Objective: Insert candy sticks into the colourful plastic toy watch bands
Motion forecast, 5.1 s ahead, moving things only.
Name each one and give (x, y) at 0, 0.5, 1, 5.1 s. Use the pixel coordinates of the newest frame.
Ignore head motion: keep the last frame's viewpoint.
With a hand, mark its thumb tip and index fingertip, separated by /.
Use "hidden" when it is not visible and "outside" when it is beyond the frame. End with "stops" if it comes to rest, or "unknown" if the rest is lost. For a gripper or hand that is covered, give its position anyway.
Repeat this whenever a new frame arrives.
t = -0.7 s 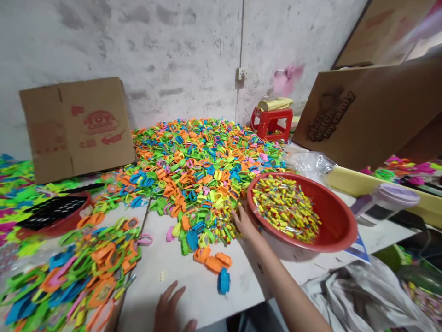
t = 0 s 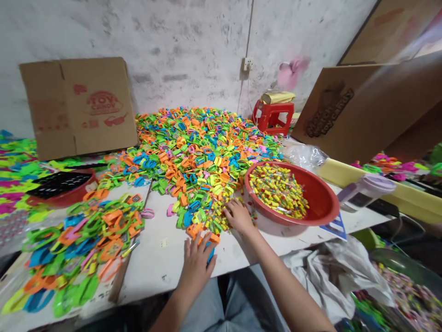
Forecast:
blue toy watch band: (209, 253) (207, 256) (203, 270) hidden
yellow candy stick: hidden (244, 231) (219, 269) hidden
left hand: (212, 255)/(217, 244) (204, 259)/(204, 250) (207, 270)/(208, 264) unknown
right hand: (224, 209)/(222, 207) (240, 229)/(236, 224) (211, 272)/(207, 266) unknown

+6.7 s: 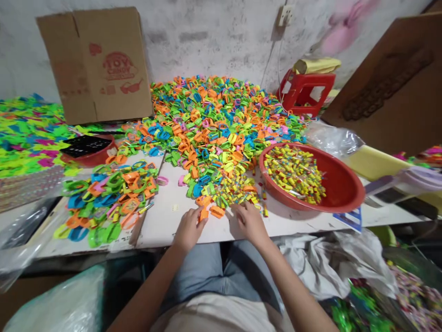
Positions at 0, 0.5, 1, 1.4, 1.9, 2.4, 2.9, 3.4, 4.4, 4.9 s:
orange toy watch band: (203, 215) (196, 224) (198, 228) (198, 236) (199, 237) (185, 237) (96, 211) (107, 211) (108, 206) (108, 206)
yellow candy stick: hidden (223, 203) (212, 233) (219, 237) (216, 236) (202, 237) hidden hidden hidden hidden
orange toy watch band: (217, 212) (217, 212) (217, 212) (217, 212) (217, 212) (217, 212) (217, 212) (217, 212) (216, 215) (204, 223)
yellow candy stick: hidden hidden hidden hidden hidden hidden hidden hidden (231, 212) (242, 229)
left hand: (205, 218)/(204, 207) (202, 231)/(196, 216) (200, 232)/(198, 216) (209, 243)/(201, 226) (209, 241)/(202, 224) (190, 238)/(188, 225) (110, 207)/(99, 202) (117, 209)/(104, 200) (217, 214)/(220, 208) (208, 225)/(200, 209)
right hand: (237, 213)/(230, 208) (222, 205)/(219, 202) (212, 238)/(204, 222) (214, 240)/(217, 238) (214, 242)/(213, 242) (204, 248)/(208, 235) (212, 247)/(209, 237) (216, 245)/(212, 238) (234, 215)/(233, 215) unknown

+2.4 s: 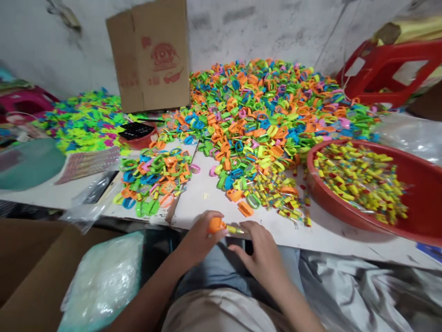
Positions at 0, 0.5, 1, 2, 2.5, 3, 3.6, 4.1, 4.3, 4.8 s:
orange toy watch band: (216, 225) (142, 186) (149, 187) (152, 183) stops
orange toy watch band: (245, 208) (245, 208) (245, 208) (247, 210) (235, 216) (231, 217) (231, 222) (235, 225) (235, 226) (232, 235)
yellow candy stick: hidden hidden hidden (267, 210) (285, 233) (350, 312) (258, 232) (261, 232) (259, 232) (247, 241)
left hand: (222, 227)/(220, 215) (153, 184)/(144, 179) (157, 187)/(148, 178) (248, 209)/(252, 204) (241, 219)/(233, 201) (241, 222)/(236, 206) (243, 229)/(231, 210) (247, 235)/(237, 212) (245, 236)/(237, 214) (243, 241)/(236, 221)
right hand: (235, 241)/(240, 229) (243, 242)/(240, 230) (246, 240)/(242, 232) (269, 214)/(268, 214) unknown

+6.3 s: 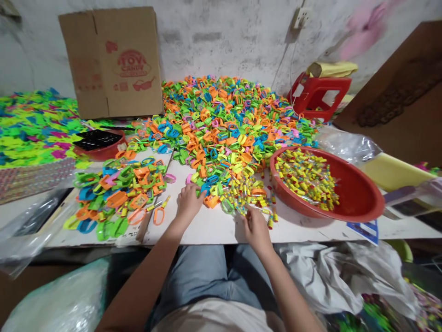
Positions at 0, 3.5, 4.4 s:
blue toy watch band: (198, 192) (212, 265) (217, 235)
yellow candy stick: (244, 212) (222, 258) (246, 249)
left hand: (204, 191)/(202, 189) (211, 254)/(209, 272) (220, 244)/(211, 228)
right hand: (244, 215)/(243, 211) (217, 265)/(212, 262) (237, 250)/(232, 250)

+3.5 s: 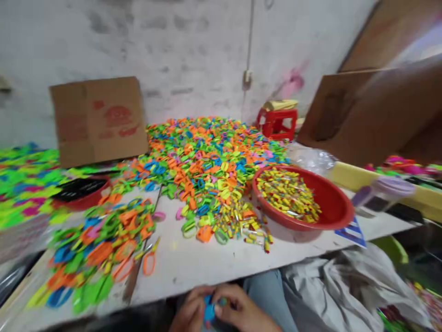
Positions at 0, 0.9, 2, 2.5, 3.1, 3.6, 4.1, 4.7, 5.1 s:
blue toy watch band: (209, 312) (211, 274) (206, 285) (203, 290) (154, 247) (158, 256) stops
yellow candy stick: (222, 302) (244, 283) (225, 286) (221, 295) (157, 236) hidden hidden hidden hidden
orange toy watch band: (204, 234) (204, 234) (204, 234) (204, 234) (204, 234) (204, 235) (210, 267) (212, 268) (211, 278)
yellow candy stick: hidden hidden hidden hidden (253, 237) (245, 250) (223, 266) (236, 266) (229, 273)
left hand: (209, 299)/(210, 325) (218, 284)/(207, 267) (220, 292)/(214, 274) (212, 287)/(209, 279) (169, 253)/(162, 240) (208, 240)/(204, 239) (206, 254)/(213, 262) (222, 273)/(218, 258) (226, 285)/(220, 263)
right hand: (217, 312)/(213, 310) (234, 287)/(230, 288) (224, 294)/(221, 287) (216, 300)/(220, 291) (253, 246)/(254, 239) (247, 251)/(245, 248) (216, 277)/(216, 259) (234, 267)/(232, 260) (230, 276)/(226, 275)

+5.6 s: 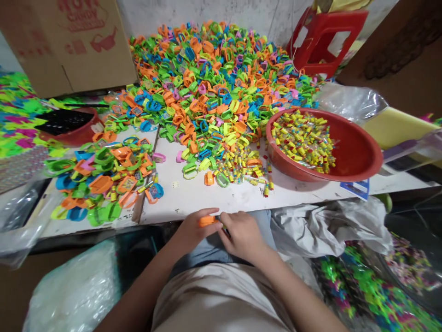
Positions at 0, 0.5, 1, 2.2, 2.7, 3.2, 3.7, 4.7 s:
orange toy watch band: (207, 220) (155, 184) stops
yellow candy stick: (220, 219) (165, 176) (161, 173) stops
lime-yellow toy watch band: (191, 173) (191, 173) (191, 175) (210, 211) (217, 219) (218, 219) (217, 222) (218, 226)
yellow candy stick: hidden hidden (256, 183) (228, 212) (232, 217) (233, 217) (232, 219) (235, 223)
left hand: (220, 226)/(220, 212) (164, 188)/(161, 177) (193, 181)/(193, 168) (218, 215)/(212, 205) (217, 218)/(220, 231) (216, 219)/(217, 233) (213, 220)/(215, 238) (214, 226)/(218, 239)
right hand: (218, 227)/(219, 224) (254, 191)/(253, 185) (246, 192)/(246, 186) (221, 212)/(216, 212) (220, 217)/(223, 222) (223, 216)/(225, 221) (223, 220)/(226, 227) (224, 226)/(227, 232)

